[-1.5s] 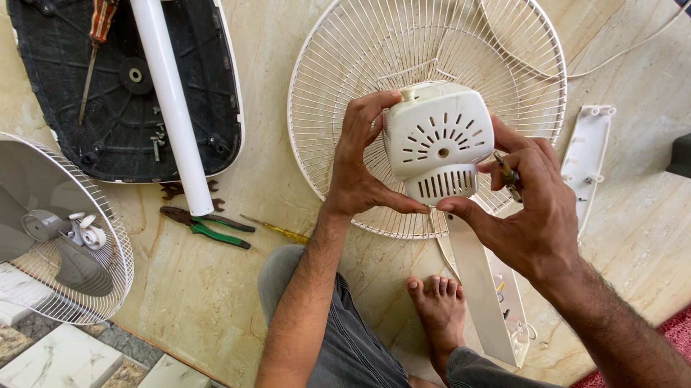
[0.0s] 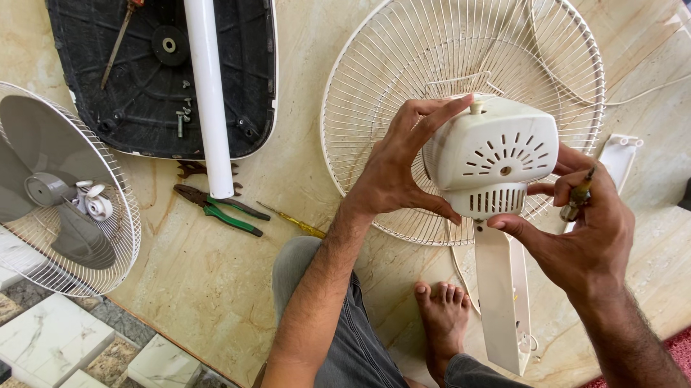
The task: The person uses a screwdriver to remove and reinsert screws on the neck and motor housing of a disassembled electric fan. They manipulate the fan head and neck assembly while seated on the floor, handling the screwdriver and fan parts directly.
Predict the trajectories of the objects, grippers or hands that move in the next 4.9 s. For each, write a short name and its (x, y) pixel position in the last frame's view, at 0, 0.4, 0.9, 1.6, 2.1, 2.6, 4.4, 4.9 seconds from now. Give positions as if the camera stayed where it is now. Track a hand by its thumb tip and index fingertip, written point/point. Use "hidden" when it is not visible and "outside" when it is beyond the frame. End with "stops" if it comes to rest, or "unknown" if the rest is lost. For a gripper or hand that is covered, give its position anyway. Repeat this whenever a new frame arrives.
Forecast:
white fan head with wire guard and neck: (491, 151) (485, 147) (486, 144) (481, 143) (477, 143) (487, 146) (476, 127) (480, 115)
olive-yellow tester screwdriver: (578, 197) (567, 191) (585, 190) (573, 199) (552, 194) (567, 195) hidden hidden
left hand: (458, 230)/(456, 112) (460, 223)/(457, 102) (453, 229)/(459, 109) (440, 210)/(451, 117) (445, 221)/(458, 111) (448, 225)/(456, 109) (390, 186)/(351, 173) (389, 187)/(339, 176)
right hand: (496, 217)/(553, 184) (487, 218)/(549, 149) (509, 217)/(558, 195) (511, 230)/(548, 191) (498, 225)/(540, 193) (504, 224)/(542, 186) (506, 182)/(504, 109) unknown

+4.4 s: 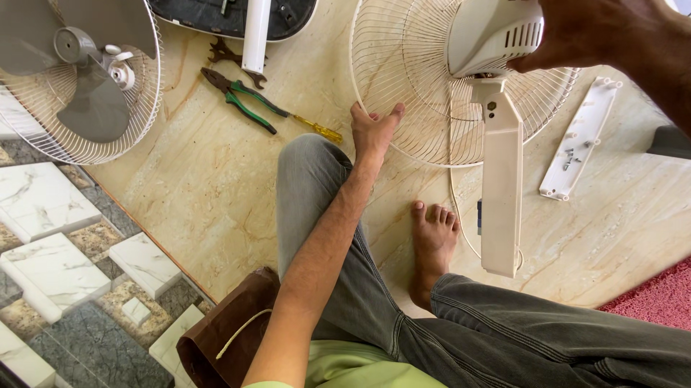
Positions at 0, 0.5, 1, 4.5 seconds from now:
white fan head with wire guard and neck: (491, 38) (492, 39) (496, 38) (494, 51)

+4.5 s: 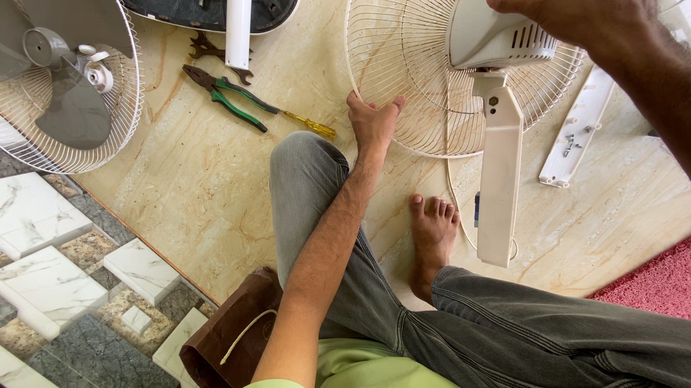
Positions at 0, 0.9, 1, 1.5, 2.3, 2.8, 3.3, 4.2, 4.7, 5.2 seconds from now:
white fan head with wire guard and neck: (497, 34) (506, 35) (511, 33) (512, 37) (488, 47) (500, 42) (497, 31) (496, 47) (500, 46) (511, 26)
olive-yellow tester screwdriver: hidden hidden hidden hidden (573, 140) (530, 155) (490, 124) (550, 163) (525, 160) (524, 166)
left hand: (401, 97)/(356, 91) (393, 81)/(367, 94) (392, 78)/(369, 92) (392, 75)/(369, 88) (380, 78)/(354, 89) (393, 74)/(351, 54) (469, 109)/(453, 88) (469, 121)/(466, 95) (468, 128)/(462, 97) (429, 180)/(430, 129)
right hand: (497, 12)/outside (495, 24)/(519, 17) (496, 25)/(519, 20) (499, 54)/(514, 61) (545, 154)/(543, 162) (483, 183)/(513, 162) (441, 157)/(477, 138) (546, 158)/(546, 154) (527, 162)/(521, 152) (531, 167)/(522, 158)

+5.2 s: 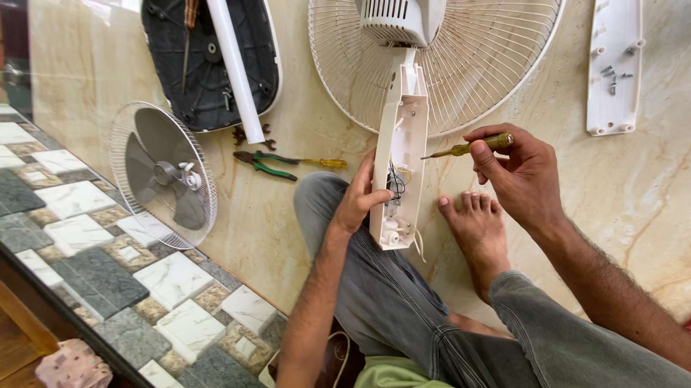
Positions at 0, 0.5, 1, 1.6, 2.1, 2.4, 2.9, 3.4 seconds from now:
white fan head with wire guard and neck: (402, 24) (414, 9) (410, 11) (410, 14) (410, 18) (412, 21) (413, 28) (412, 31)
olive-yellow tester screwdriver: (471, 148) (457, 160) (439, 177) (442, 172) (445, 166) (440, 188) (431, 197) (413, 199)
left hand: (390, 194)/(389, 143) (393, 189)/(405, 142) (390, 187)/(403, 140) (390, 189)/(401, 139) (389, 191)/(401, 140) (388, 190)/(401, 141) stops
right hand: (475, 148)/(469, 140) (457, 166)/(462, 151) (437, 192)/(437, 172) (440, 185)/(442, 166) (445, 177)/(447, 160) (437, 200)/(440, 182) (422, 211)/(425, 189) (413, 219)/(412, 197)

